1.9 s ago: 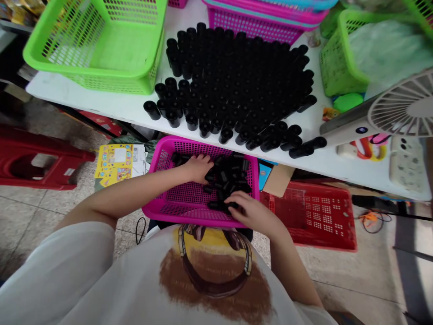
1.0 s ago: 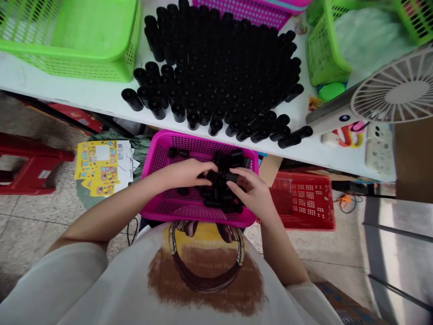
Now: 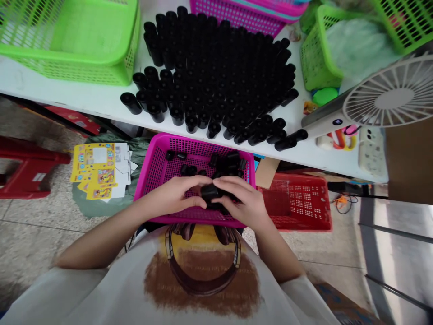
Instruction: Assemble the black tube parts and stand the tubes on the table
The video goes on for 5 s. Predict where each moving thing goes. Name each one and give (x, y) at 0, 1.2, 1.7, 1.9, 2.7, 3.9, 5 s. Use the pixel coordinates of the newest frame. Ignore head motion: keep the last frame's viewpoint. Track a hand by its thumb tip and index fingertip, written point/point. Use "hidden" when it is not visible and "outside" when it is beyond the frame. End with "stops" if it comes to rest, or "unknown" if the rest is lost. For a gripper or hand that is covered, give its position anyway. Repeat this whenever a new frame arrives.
black tube: hidden (227, 195) (223, 190) (217, 193) (211, 190) hidden hidden
left hand: (207, 204)/(214, 182) (203, 211)/(216, 198) (199, 200)/(206, 190) (205, 192)/(212, 182) (197, 196)/(200, 187) (184, 191)/(194, 183) (188, 184)/(188, 171)
right hand: (218, 194)/(213, 179) (230, 200)/(218, 190) (221, 197)/(222, 186) (217, 200)/(215, 189) (212, 196)/(204, 181) (244, 172)/(240, 161) (224, 185)/(218, 172)

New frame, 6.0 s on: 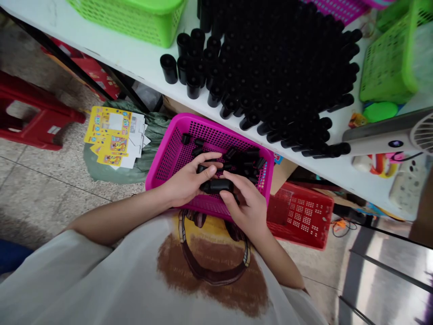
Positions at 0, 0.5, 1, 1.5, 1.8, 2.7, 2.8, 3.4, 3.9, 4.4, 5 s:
black tube: (219, 185) (210, 184) (244, 187) (334, 161) (340, 155) (340, 155) (340, 155) (340, 155) hidden hidden hidden
black tube: hidden hidden hidden hidden hidden (243, 194) (242, 194) (238, 192) (339, 164) stops
short black tube cap: hidden hidden (195, 165) (194, 165) (198, 167) (218, 185) (218, 186) hidden hidden hidden hidden
left hand: (222, 165)/(220, 156) (217, 160)/(218, 152) (206, 149)/(208, 139) (203, 170)/(203, 157) (208, 176)/(209, 159) (224, 199)/(217, 181) (225, 200)/(217, 181) (232, 210)/(233, 180) (239, 172)/(251, 154) (234, 177)/(243, 165) (235, 195)/(231, 181)
right hand: (221, 191)/(217, 174) (214, 192)/(212, 175) (229, 189)/(228, 177) (320, 158)/(345, 164) (301, 174)/(328, 169) (237, 202)/(233, 183) (234, 201)/(231, 183) (229, 195)/(224, 178) (326, 162)/(354, 166) (279, 183)/(288, 176) (234, 191)/(235, 170)

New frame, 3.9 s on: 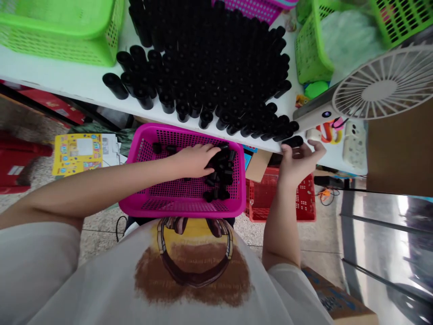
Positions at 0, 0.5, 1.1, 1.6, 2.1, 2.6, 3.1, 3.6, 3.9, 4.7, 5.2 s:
black tube: hidden hidden (201, 179) (204, 184) (226, 178) (227, 187) (225, 193) (212, 186) (213, 185) (201, 185) (279, 143)
black tube part: hidden hidden (190, 179) (185, 181) (185, 173) (185, 189) (184, 191) (186, 196) (185, 198) (184, 195) (184, 181)
left hand: (212, 169)/(220, 150) (212, 175)/(219, 162) (206, 192)/(203, 180) (190, 157)/(193, 169) (198, 178)/(193, 160) (193, 169)/(198, 169) (191, 164)/(190, 167) (199, 174)/(194, 174) (200, 176)/(192, 175) (197, 170)/(195, 173) (202, 181)/(186, 172)
right hand: (284, 143)/(306, 141) (247, 171)/(253, 162) (203, 188)/(199, 169) (204, 191)/(216, 186) (223, 181)/(238, 186) (215, 193)/(232, 200) (211, 196)/(225, 209) (200, 196)/(211, 201) (207, 194)/(221, 196) (199, 189)/(187, 174) (278, 142)/(278, 134)

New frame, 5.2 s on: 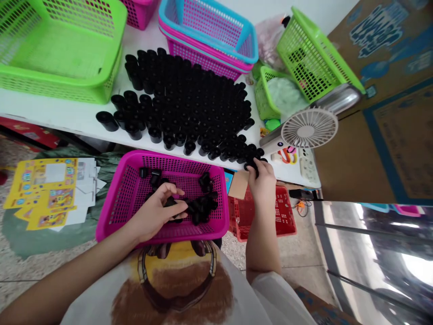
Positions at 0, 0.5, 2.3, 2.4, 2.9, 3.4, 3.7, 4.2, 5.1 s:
cluster of black tubes: (184, 103) (184, 103) (192, 109) (193, 107) (195, 109) (196, 108) (196, 110) (197, 110) (194, 106)
black tube: (252, 166) (230, 188) hidden hidden hidden hidden hidden hidden hidden
black tube part: (170, 204) (182, 206) hidden hidden hidden hidden hidden hidden hidden
right hand: (250, 165)/(251, 158) (235, 187)/(233, 166) (243, 165)/(268, 152) (237, 163)/(264, 149) (219, 153)/(252, 135) (208, 165)/(242, 144) (197, 151)/(214, 131) (202, 162)/(228, 142) (189, 218)/(190, 194)

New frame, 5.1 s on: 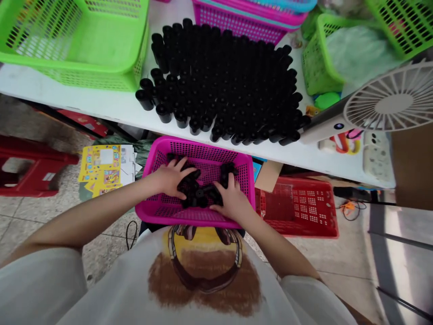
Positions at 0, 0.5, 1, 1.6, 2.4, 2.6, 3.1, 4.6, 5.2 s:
pink basket of loose black parts: (196, 182) (196, 182) (224, 196) (285, 190) (270, 165) stops
blue basket of pink bits: (271, 5) (271, 5) (271, 5) (271, 5) (271, 5) (271, 5) (271, 5) outside hidden
left hand: (183, 198)/(194, 171) (182, 183)/(188, 161) (179, 172)/(180, 164) (185, 208)/(190, 198) (184, 193)/(184, 184) (184, 190)/(185, 178) (166, 167)/(167, 153) (177, 171)/(185, 172) unknown
right hand: (213, 205)/(214, 182) (240, 189)/(241, 174) (264, 212)/(268, 197) (292, 206)/(291, 204) unknown

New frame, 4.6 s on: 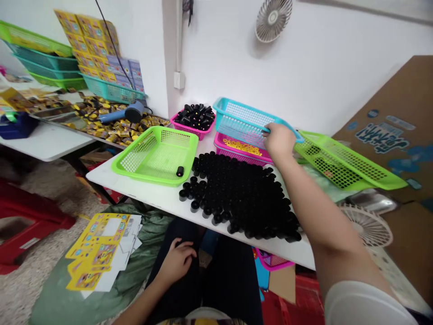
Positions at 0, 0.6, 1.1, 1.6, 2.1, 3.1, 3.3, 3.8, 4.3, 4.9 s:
blue basket of pink bits: (254, 126) hidden outside (217, 302) (219, 288) stops
black tube with pink insert: hidden hidden hidden hidden hidden (234, 231) (236, 258) (227, 285) (223, 293) (183, 179)
right hand: (267, 135)/(264, 131) outside outside (224, 318)/(220, 309) (222, 292)/(219, 301) (244, 232)/(239, 230) (248, 265)/(242, 261) (232, 295)/(233, 285) (227, 292)/(224, 276) (223, 305)/(217, 295)

